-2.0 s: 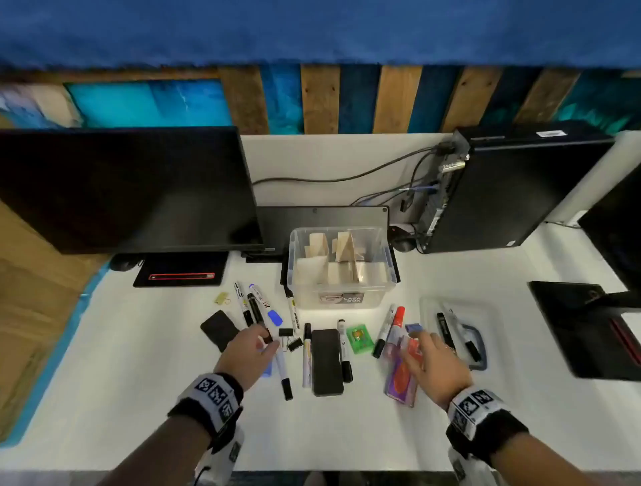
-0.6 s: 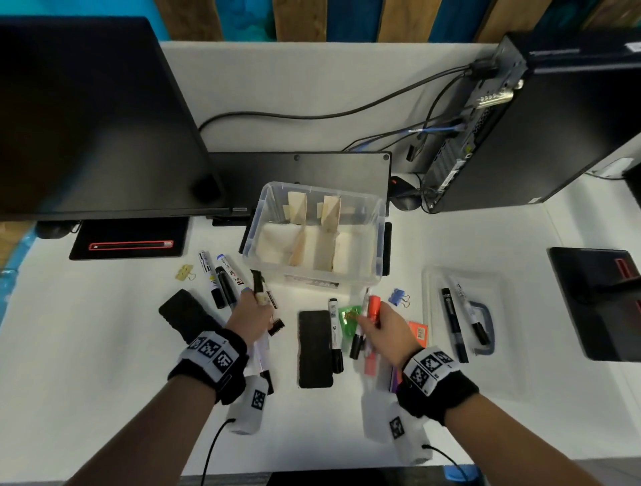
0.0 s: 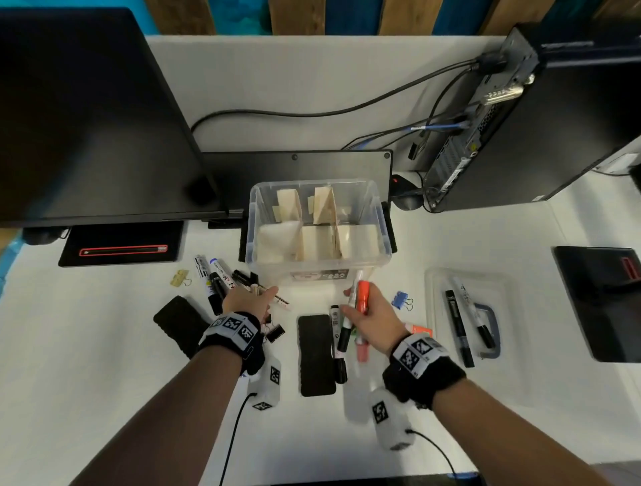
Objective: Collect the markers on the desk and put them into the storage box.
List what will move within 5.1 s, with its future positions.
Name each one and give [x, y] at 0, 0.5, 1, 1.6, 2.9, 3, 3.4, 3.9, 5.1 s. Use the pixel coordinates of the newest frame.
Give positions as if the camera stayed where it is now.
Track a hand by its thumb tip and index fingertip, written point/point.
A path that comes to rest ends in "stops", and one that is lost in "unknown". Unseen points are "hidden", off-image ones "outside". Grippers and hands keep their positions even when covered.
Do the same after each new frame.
red-capped marker: [362, 317] [344, 319] [340, 315] [358, 325] hidden hidden hidden hidden hidden
white marker with black cap: [348, 321] [348, 351] [352, 344] [357, 336] hidden hidden hidden hidden hidden
white marker with black cap: [338, 345] [338, 345] [337, 345] [352, 345] hidden hidden hidden hidden hidden
pair of white markers with black caps: [252, 287] [264, 303] [251, 338] [253, 346] [319, 243] [324, 249] [319, 248] stops
white marker with blue cap: [222, 275] [222, 275] [222, 275] [222, 275] [222, 275] [222, 275] [222, 275] [221, 276] [336, 307]
black marker: [218, 289] [218, 289] [218, 289] [218, 289] [218, 289] [218, 289] [218, 289] [219, 294] [329, 311]
patterned white marker with black cap: [207, 281] [207, 281] [207, 281] [207, 281] [207, 281] [207, 281] [207, 281] [209, 281] [236, 326]
left hand: [278, 284]/[267, 305] [266, 309]/[269, 313] [262, 349]/[264, 352] [255, 360]/[261, 346] [329, 229]/[327, 226] [322, 225]/[315, 222] [190, 255]/[189, 257] [205, 277]/[191, 278] [244, 330]/[242, 327]
right hand: [342, 304]/[348, 293] [331, 324]/[346, 327] [333, 325]/[347, 327] [338, 328]/[351, 326] [336, 197]/[335, 194] [332, 194]/[332, 193] [245, 290]/[249, 286] [213, 312]/[228, 274] [325, 331]/[332, 316]

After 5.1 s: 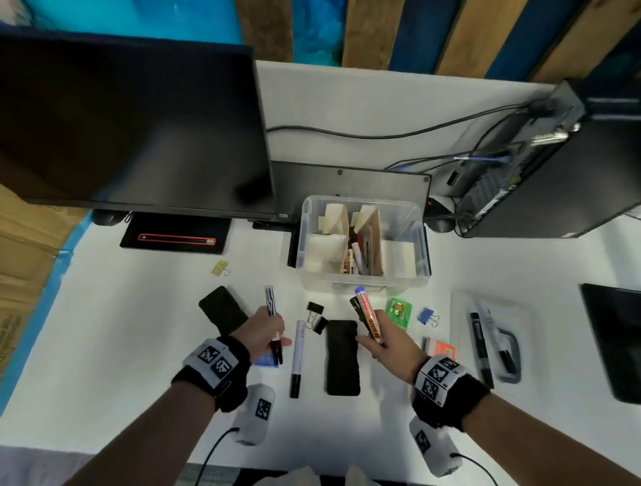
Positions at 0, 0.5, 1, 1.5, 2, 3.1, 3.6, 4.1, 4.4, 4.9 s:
white marker with blue cap: [369, 314] [403, 321] [503, 316] [494, 326] [481, 251] [384, 202] [356, 244] [356, 244] [356, 244] hidden
black marker: [362, 317] [396, 331] [488, 320] [474, 330] [453, 261] hidden hidden hidden hidden hidden
patterned white marker with black cap: [272, 321] [293, 331] [337, 323] [396, 320] [337, 254] [319, 246] [306, 230] [303, 227] [331, 225] [365, 231]
white marker with black cap: [297, 359] [301, 348] [349, 347] [413, 340] [350, 269] [327, 254] [315, 238] [312, 233] [341, 232] [374, 230]
black marker: [482, 349] [482, 349] [482, 349] [466, 314] [446, 271] hidden hidden hidden hidden hidden
white marker with black cap: [500, 343] [500, 343] [489, 322] [476, 297] [460, 267] [358, 222] [356, 220] [356, 218] [358, 243] hidden
left hand: [283, 325]/[281, 321] [309, 347]/[297, 355] [357, 332]/[352, 334] [423, 347]/[415, 329] [355, 274]/[355, 262] [331, 260]/[333, 249] [318, 242]/[316, 231] [314, 237]/[314, 226] [342, 236]/[342, 224] [374, 242]/[367, 227]
right hand: [357, 335]/[363, 322] [389, 348]/[396, 325] [475, 335]/[498, 322] [476, 347]/[491, 344] [439, 275]/[449, 269] [370, 221]/[375, 218] [361, 212]/[367, 205] [356, 204]/[356, 214] [371, 202]/[373, 215] [405, 246]/[408, 254]

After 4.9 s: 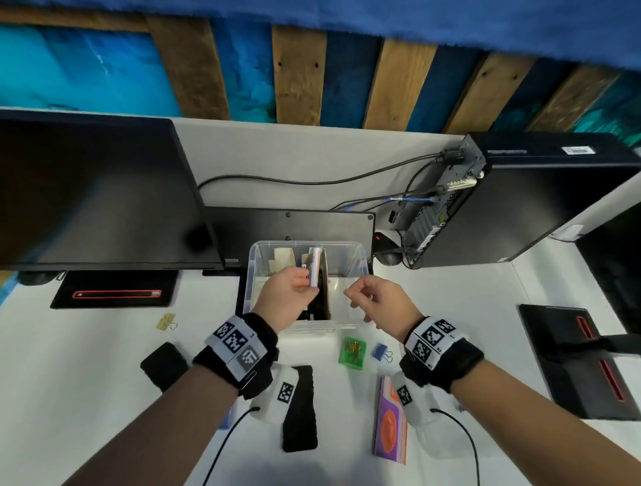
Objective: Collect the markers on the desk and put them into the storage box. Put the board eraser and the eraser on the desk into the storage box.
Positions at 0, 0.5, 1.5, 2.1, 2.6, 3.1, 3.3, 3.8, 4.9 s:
black board eraser: [301, 411] [301, 411] [298, 408] [299, 411] [268, 362] [266, 304] [278, 296] [352, 277] [338, 293]
purple and orange eraser pack: [391, 421] [391, 421] [391, 421] [389, 418] [366, 306] [340, 279] [333, 295] hidden hidden
patterned white marker with black cap: [314, 273] [304, 289] stops
white marker with black cap: [317, 275] [314, 278] [314, 288] stops
left hand: [317, 287]/[311, 272] [277, 360]/[270, 356] [315, 392]/[289, 370] [320, 414]/[299, 365] [283, 344]/[264, 298] [272, 298]/[257, 264] [278, 294]/[268, 261] [307, 285]/[310, 278] [291, 320]/[290, 304]
right hand: [347, 289]/[352, 296] [314, 268]/[326, 260] [359, 311]/[385, 317] [372, 420]/[392, 379] [354, 299]/[364, 270] [327, 273]/[342, 259] [323, 265]/[334, 259] [347, 269]/[355, 263] [330, 272]/[334, 260]

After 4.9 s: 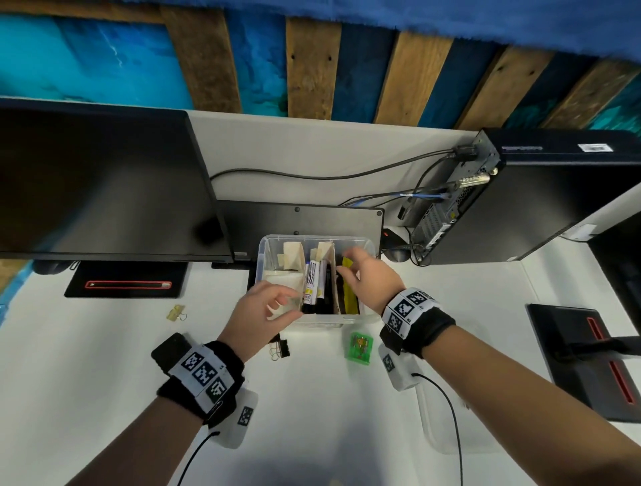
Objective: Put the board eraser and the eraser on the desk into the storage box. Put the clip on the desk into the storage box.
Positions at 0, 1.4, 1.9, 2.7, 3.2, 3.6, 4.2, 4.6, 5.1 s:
black board eraser: [172, 354] [351, 254] [346, 274] [344, 281] [351, 279] [351, 292] stops
small green case: [360, 348] [360, 348] [360, 348] [360, 348] [360, 348] [360, 348] [348, 361] [290, 309] [276, 307]
small blue case: [232, 398] [232, 398] [232, 398] [232, 398] [232, 398] [232, 398] [238, 391] [233, 332] [282, 288]
left hand: [300, 314]/[300, 298] [253, 300]/[236, 284] [260, 299]/[264, 285] [260, 300]/[266, 286] [262, 301]/[269, 287] [248, 329]/[243, 317] [249, 415]/[238, 385] [254, 343]/[251, 325] [283, 292]/[285, 280]
right hand: [339, 267]/[343, 255] [347, 264]/[360, 237] [352, 281]/[367, 249] [351, 285]/[352, 267] [346, 298]/[343, 292] [349, 322]/[362, 329] [345, 372]/[348, 346] [285, 329]/[283, 297] [306, 312]/[309, 292]

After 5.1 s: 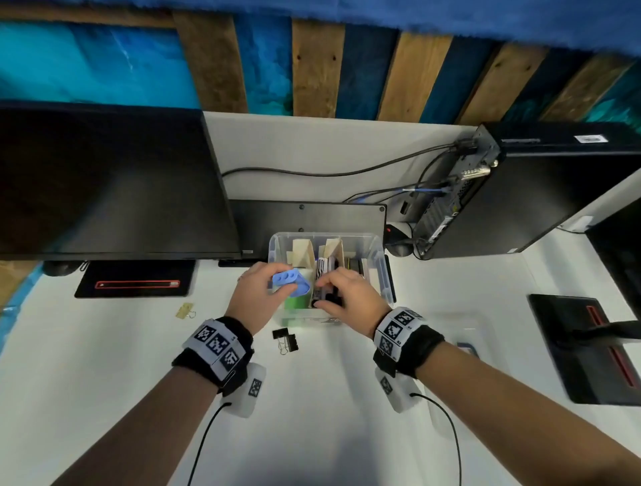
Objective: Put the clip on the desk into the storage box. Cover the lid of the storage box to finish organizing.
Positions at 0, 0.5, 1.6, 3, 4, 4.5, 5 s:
small blue case: [290, 282] [296, 306] stops
black binder clips: [285, 341] [285, 341] [278, 361] [148, 339] [280, 248] hidden hidden
blue binder clip: hidden hidden [356, 355] [190, 324] hidden hidden hidden
yellow binder clip: [185, 311] [185, 311] [185, 311] [194, 330] [291, 251] hidden hidden
left hand: [292, 285]/[295, 273] [272, 304]/[267, 312] [286, 374]/[282, 358] [164, 347]/[157, 336] [275, 252]/[284, 240] [343, 268]/[345, 258] [447, 363]/[413, 331]
right hand: [316, 304]/[317, 285] [367, 351]/[377, 341] [352, 363]/[348, 352] [188, 335]/[192, 325] [297, 246]/[293, 234] [360, 273]/[376, 252] [457, 363]/[498, 331]

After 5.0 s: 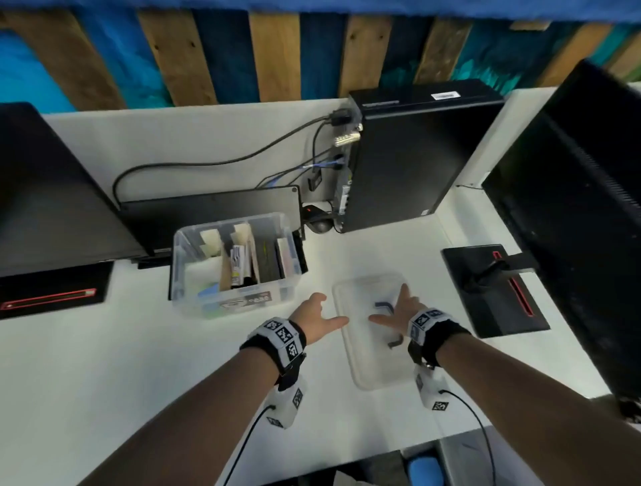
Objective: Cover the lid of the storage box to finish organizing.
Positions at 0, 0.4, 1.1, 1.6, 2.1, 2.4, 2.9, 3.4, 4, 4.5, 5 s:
clear lid with black handle: [379, 331] [375, 340] [301, 278] [222, 190] [239, 238] [239, 246] [238, 253] [240, 258] [244, 256] stops
left hand: [348, 319]/[324, 297] [362, 335]/[327, 321] [280, 265]/[281, 259] [183, 214]/[191, 198] [180, 249]/[174, 257] [184, 259]/[179, 250] [181, 269]/[175, 252] [187, 281]/[174, 262] [198, 270]/[181, 254] stops
right hand: [368, 319]/[407, 285] [374, 330]/[410, 309] [337, 225]/[342, 199] [259, 126]/[254, 166] [282, 219]/[290, 206] [279, 230]/[290, 222] [277, 240]/[291, 231] [278, 247]/[288, 238] [280, 249]/[299, 242] [287, 248]/[301, 233] [284, 247]/[304, 229]

